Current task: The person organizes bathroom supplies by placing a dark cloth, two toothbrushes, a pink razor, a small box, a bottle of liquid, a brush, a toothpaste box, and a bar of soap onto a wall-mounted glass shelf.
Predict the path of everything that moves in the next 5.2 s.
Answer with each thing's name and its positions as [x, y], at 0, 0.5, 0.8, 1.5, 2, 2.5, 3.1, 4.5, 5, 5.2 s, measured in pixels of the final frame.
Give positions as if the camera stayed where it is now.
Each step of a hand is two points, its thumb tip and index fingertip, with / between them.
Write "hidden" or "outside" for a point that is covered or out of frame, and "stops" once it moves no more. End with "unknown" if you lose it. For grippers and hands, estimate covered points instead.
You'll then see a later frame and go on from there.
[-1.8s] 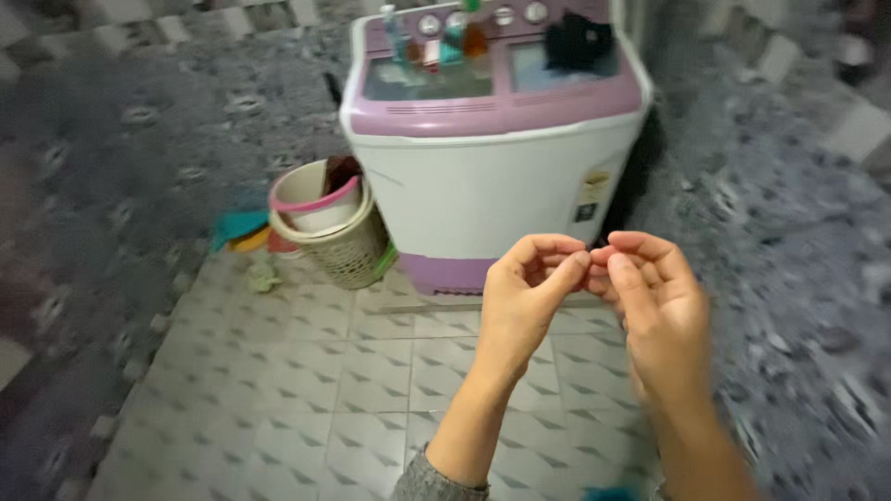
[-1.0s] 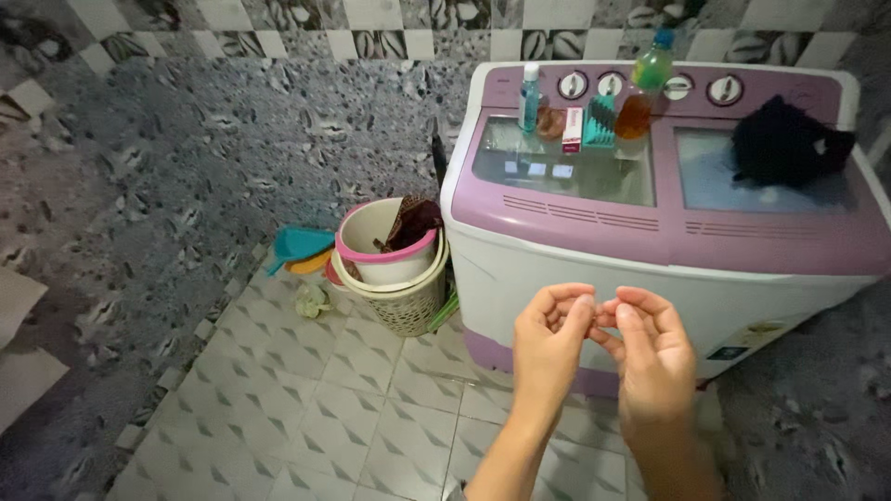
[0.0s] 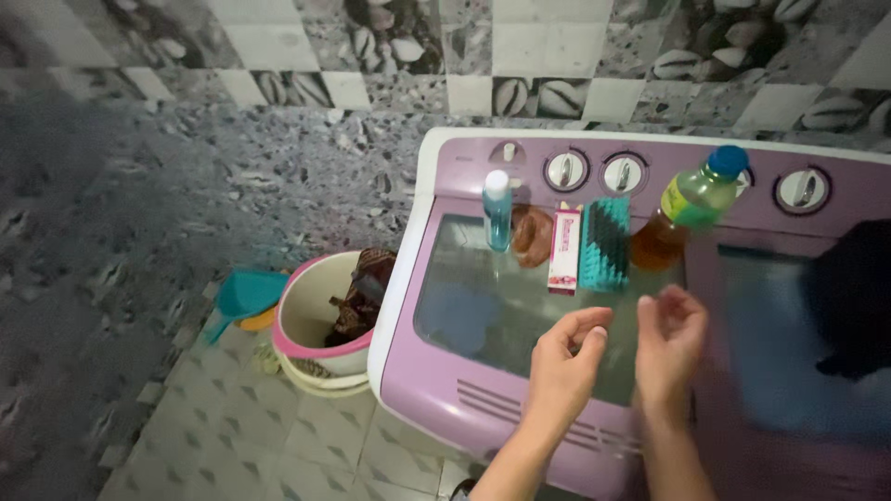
blue-capped bottle of amber liquid: [686, 209] [696, 213] [766, 260] hidden hidden hidden hidden hidden hidden hidden
left hand: [599, 331]/[607, 313] [633, 297]/[642, 283] [702, 343]/[694, 277] outside unknown
right hand: [647, 296]/[667, 287] [646, 238]/[700, 224] [690, 290]/[734, 276] outside unknown

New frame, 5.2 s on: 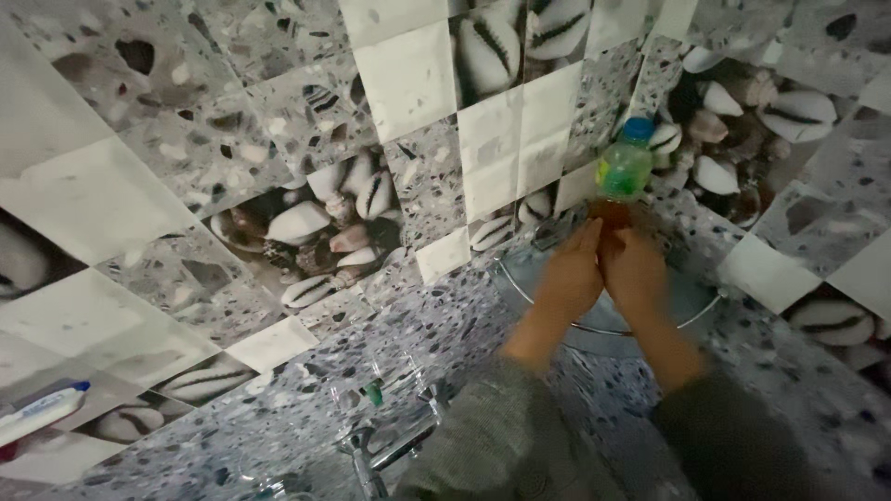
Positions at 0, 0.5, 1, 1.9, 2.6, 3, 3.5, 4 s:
left hand: [593, 256]/[597, 216] [587, 251]/[596, 223] [563, 270]/[563, 242] outside unknown
right hand: [606, 242]/[610, 241] [586, 252]/[596, 241] [590, 270]/[597, 255] outside unknown

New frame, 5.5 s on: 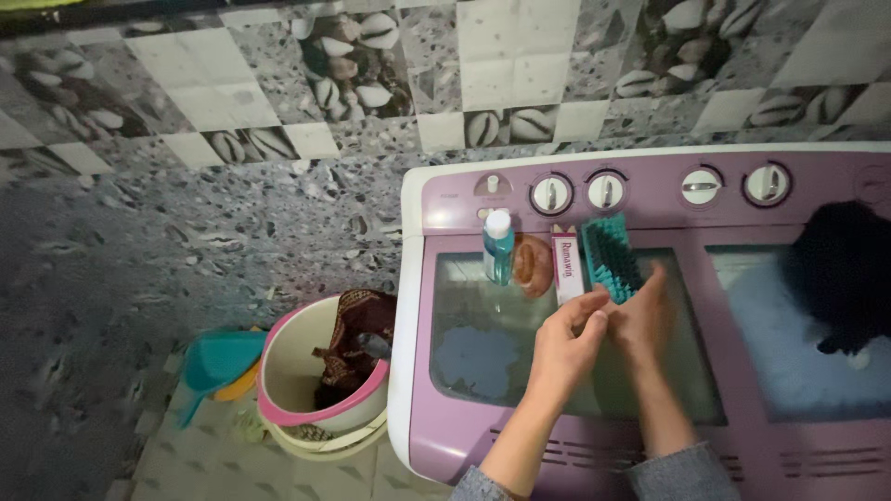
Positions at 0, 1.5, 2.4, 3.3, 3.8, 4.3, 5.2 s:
teal scrub brush: [611, 259] outside hidden hidden hidden hidden hidden
left hand: [601, 315]/[603, 295] outside unknown
right hand: [595, 290]/[659, 263] outside unknown

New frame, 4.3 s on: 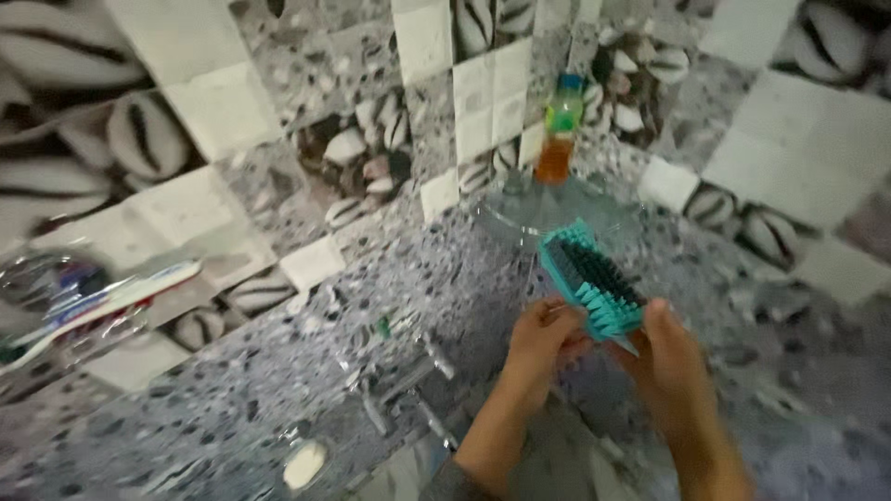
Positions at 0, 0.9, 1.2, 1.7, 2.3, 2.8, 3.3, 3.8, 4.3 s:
teal scrub brush: [593, 281] [579, 185] [581, 187] [586, 187] [587, 187] [571, 189] [582, 185] [591, 190] [591, 190]
left hand: [572, 315]/[568, 306] [575, 207]/[577, 210] [573, 218]/[573, 214] [581, 211]/[586, 214] [580, 204]/[579, 207] [563, 217]/[562, 211] [574, 211]/[568, 197] [578, 229]/[578, 219] [563, 257]/[563, 245]
right hand: [650, 308]/[628, 307] [585, 206]/[599, 186] [582, 203]/[601, 182] [594, 209]/[621, 173] [591, 208]/[623, 168] [575, 217]/[605, 196] [585, 211]/[614, 172] [606, 229]/[611, 223] [573, 264]/[578, 257]

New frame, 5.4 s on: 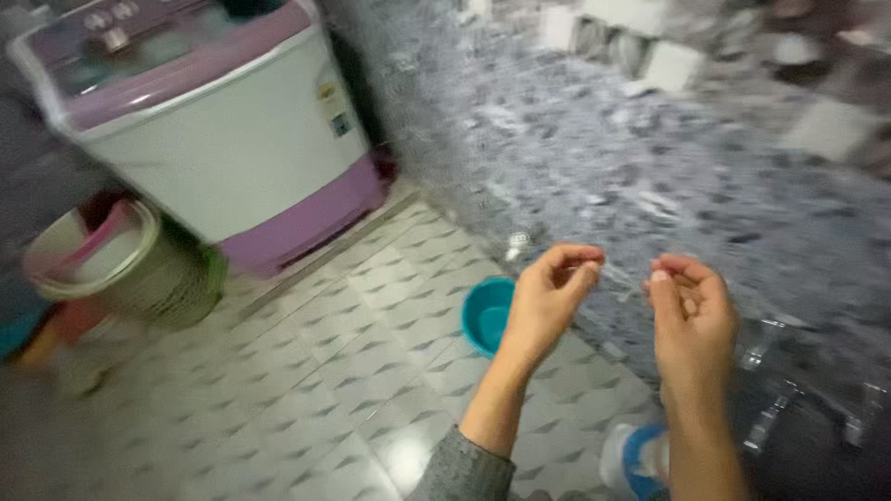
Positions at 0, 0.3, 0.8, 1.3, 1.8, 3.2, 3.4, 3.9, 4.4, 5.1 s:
white and pink Rumawin box: [114, 39] [114, 39] [114, 39] [114, 39] [114, 39] [173, 57] [164, 30] [217, 12] [287, 56] [403, 224]
left hand: [592, 269]/[598, 259] [429, 288]/[434, 274] [359, 306]/[362, 291] [286, 191]/[290, 186] [208, 132]/[214, 127] [186, 88]/[188, 96] [196, 60]/[205, 61] [254, 54]/[269, 52] [332, 112]/[355, 111] [442, 283]/[476, 294]
right hand: [659, 278]/[665, 262] [496, 277]/[501, 260] [395, 283]/[397, 264] [319, 170]/[320, 160] [227, 124]/[230, 117] [202, 92]/[214, 79] [205, 73]/[218, 61] [279, 69]/[286, 67] [350, 129]/[363, 127] [453, 311]/[471, 312]

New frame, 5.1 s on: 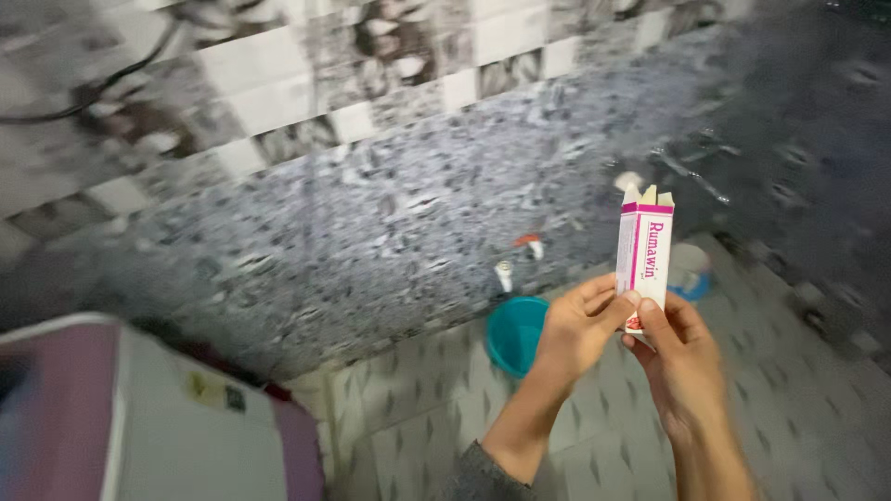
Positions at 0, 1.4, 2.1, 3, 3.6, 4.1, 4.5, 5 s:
teal scrub brush: hidden [863, 5] [863, 5] [863, 5] [856, 4] [862, 2] [864, 1] outside
white and pink Rumawin box: [645, 259] [878, 172] outside outside outside outside outside outside
left hand: [629, 295]/[635, 278] [843, 198]/[853, 202] outside outside [870, 23]/[824, 9] [875, 23]/[831, 1] [873, 23]/[844, 8] outside
right hand: [650, 303]/[639, 295] [867, 204]/[856, 211] outside outside outside outside outside outside

